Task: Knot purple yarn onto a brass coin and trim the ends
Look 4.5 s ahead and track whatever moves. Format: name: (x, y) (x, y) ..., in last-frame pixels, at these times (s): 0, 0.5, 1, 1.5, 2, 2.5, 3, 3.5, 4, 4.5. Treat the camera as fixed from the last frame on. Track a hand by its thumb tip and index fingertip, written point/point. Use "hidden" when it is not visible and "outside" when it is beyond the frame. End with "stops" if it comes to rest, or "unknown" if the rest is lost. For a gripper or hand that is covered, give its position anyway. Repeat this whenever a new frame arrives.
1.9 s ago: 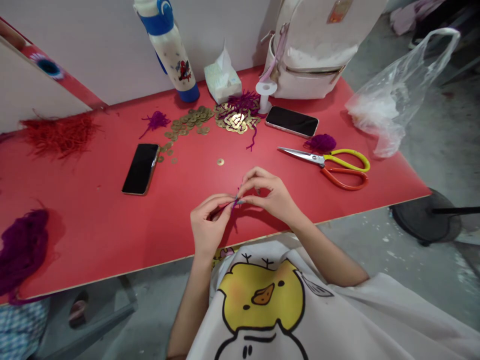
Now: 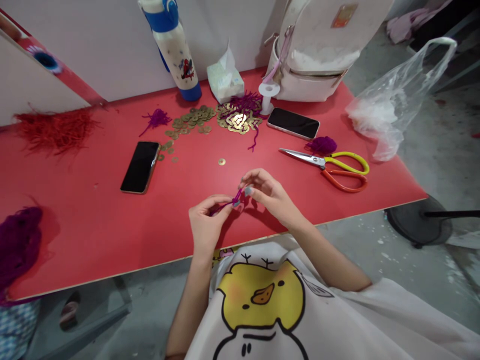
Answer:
left hand: (233, 203)/(234, 201) (235, 204)/(237, 202) (230, 202)/(229, 199) (233, 205)/(232, 202) (239, 205)/(236, 199) (242, 204)/(241, 203) (228, 197)/(226, 200) (228, 196)/(229, 199) (233, 205)/(238, 205) (239, 202)/(243, 205)
right hand: (245, 188)/(245, 181) (237, 199)/(240, 192) (240, 197)/(239, 195) (239, 202)/(236, 205) (252, 183)/(249, 206) (261, 170)/(250, 182) (237, 204)/(240, 186) (237, 208)/(233, 211) (240, 198)/(241, 204) (239, 200)/(244, 209)

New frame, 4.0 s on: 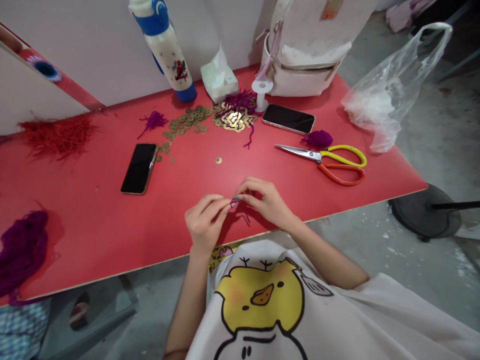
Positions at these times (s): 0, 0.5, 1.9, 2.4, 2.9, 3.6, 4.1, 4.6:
right hand: (236, 195)/(237, 202) (233, 197)/(240, 206) (244, 183)/(239, 191) (247, 182)/(243, 190) (236, 196)/(238, 195) (236, 195)/(243, 195) (244, 180)/(243, 184) (234, 206)/(230, 212)

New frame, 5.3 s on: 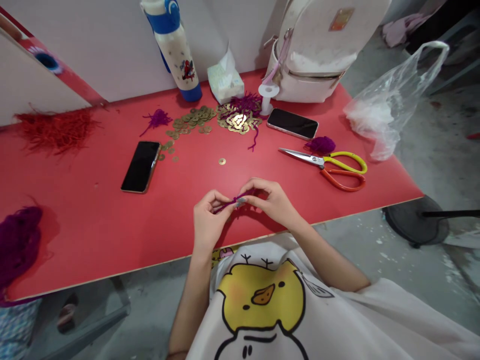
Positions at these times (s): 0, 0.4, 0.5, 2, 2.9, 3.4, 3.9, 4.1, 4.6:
left hand: (237, 204)/(231, 205) (239, 204)/(230, 205) (239, 204)/(230, 205) (240, 205)/(231, 209) (234, 199)/(234, 200) (239, 204)/(242, 205) (230, 200)/(235, 201) (236, 202)/(240, 203) (231, 192)/(229, 194)
right hand: (240, 197)/(240, 198) (239, 198)/(236, 195) (239, 196)/(237, 199) (238, 196)/(250, 208) (240, 193)/(238, 195) (239, 194)/(237, 199) (237, 205)/(236, 209) (239, 197)/(243, 205) (235, 210)/(233, 215)

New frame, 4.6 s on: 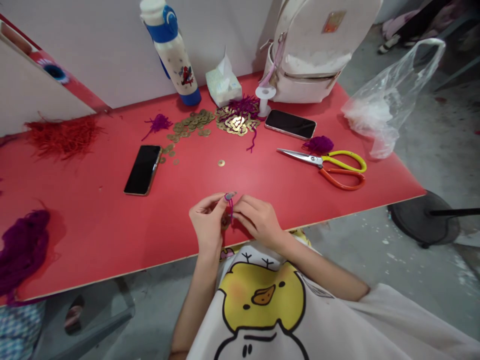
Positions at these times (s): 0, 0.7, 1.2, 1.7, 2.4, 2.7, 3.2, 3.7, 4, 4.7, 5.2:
purple yarn strand with brass coin: (230, 205) (233, 197) (236, 198) (236, 202) (237, 203) (237, 198) (233, 200) (236, 203) (237, 202) (238, 199) (231, 196)
left hand: (229, 193)/(228, 195) (231, 198)/(234, 197) (235, 200)/(238, 199) (233, 201)/(241, 200) (235, 203)/(241, 202) (232, 201)/(234, 199) (231, 202)/(232, 200) (236, 203)/(237, 200) (239, 203)/(235, 204) (232, 199)/(234, 197) (228, 197)/(230, 198)
right hand: (234, 210)/(232, 216) (240, 197)/(235, 201) (243, 186)/(242, 196) (238, 198)/(239, 196) (238, 194)/(243, 195) (244, 187)/(243, 188) (236, 207)/(233, 210) (238, 203)/(244, 206) (242, 195)/(248, 205) (250, 186)/(252, 185) (236, 204)/(232, 207)

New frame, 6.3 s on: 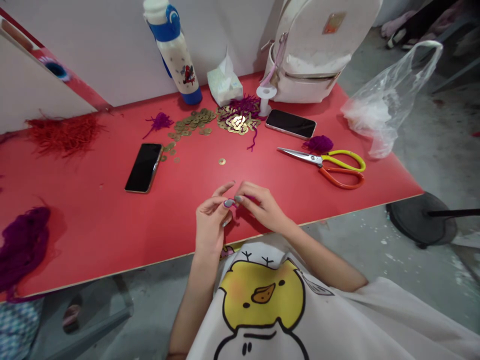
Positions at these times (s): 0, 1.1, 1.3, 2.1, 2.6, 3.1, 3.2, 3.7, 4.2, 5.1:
purple yarn strand with brass coin: (233, 203) (239, 196) (236, 193) (238, 184) (238, 183) (241, 184) (241, 186) (243, 185) (242, 184) (238, 189)
left hand: (233, 198)/(234, 205) (234, 199)/(237, 199) (233, 198)/(237, 196) (235, 185)/(240, 183) (234, 182)/(239, 182) (239, 184)/(243, 186) (239, 185)/(243, 186) (240, 186)/(244, 186) (239, 186)/(242, 185) (238, 187)/(238, 186)
right hand: (236, 197)/(239, 209) (246, 187)/(242, 196) (240, 193)/(237, 189) (242, 184)/(241, 185) (243, 180)/(241, 182) (240, 182)/(245, 183) (242, 183)/(244, 184) (248, 179)/(247, 182) (246, 180)/(246, 182) (240, 195)/(236, 186)

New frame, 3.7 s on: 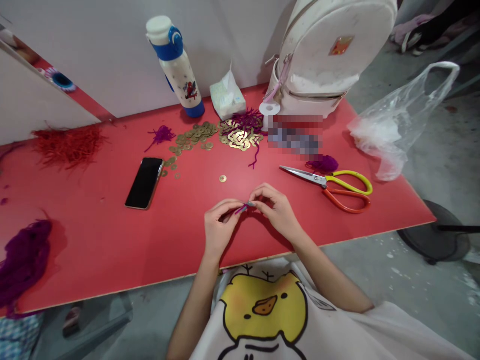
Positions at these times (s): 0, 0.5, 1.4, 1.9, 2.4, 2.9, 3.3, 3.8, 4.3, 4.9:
purple yarn strand with brass coin: (245, 207) (244, 206) (240, 210) (241, 211) (245, 209) (238, 207) (244, 221) (242, 219) (236, 218) (236, 213)
left hand: (242, 208)/(246, 208) (240, 208)/(244, 207) (240, 210)/(240, 208) (246, 210)/(240, 212) (246, 210)/(245, 204) (237, 205)/(238, 206) (246, 219)/(245, 225) (241, 215)/(243, 217) (234, 207)/(235, 207) (233, 210)/(238, 210)
right hand: (250, 201)/(250, 205) (248, 204)/(248, 205) (242, 216)/(238, 206) (246, 202)/(252, 213) (258, 190)/(259, 203) (243, 212)/(240, 216) (248, 211)/(249, 217) (246, 211)/(247, 219) (239, 229)/(234, 233) (242, 220)/(236, 222)

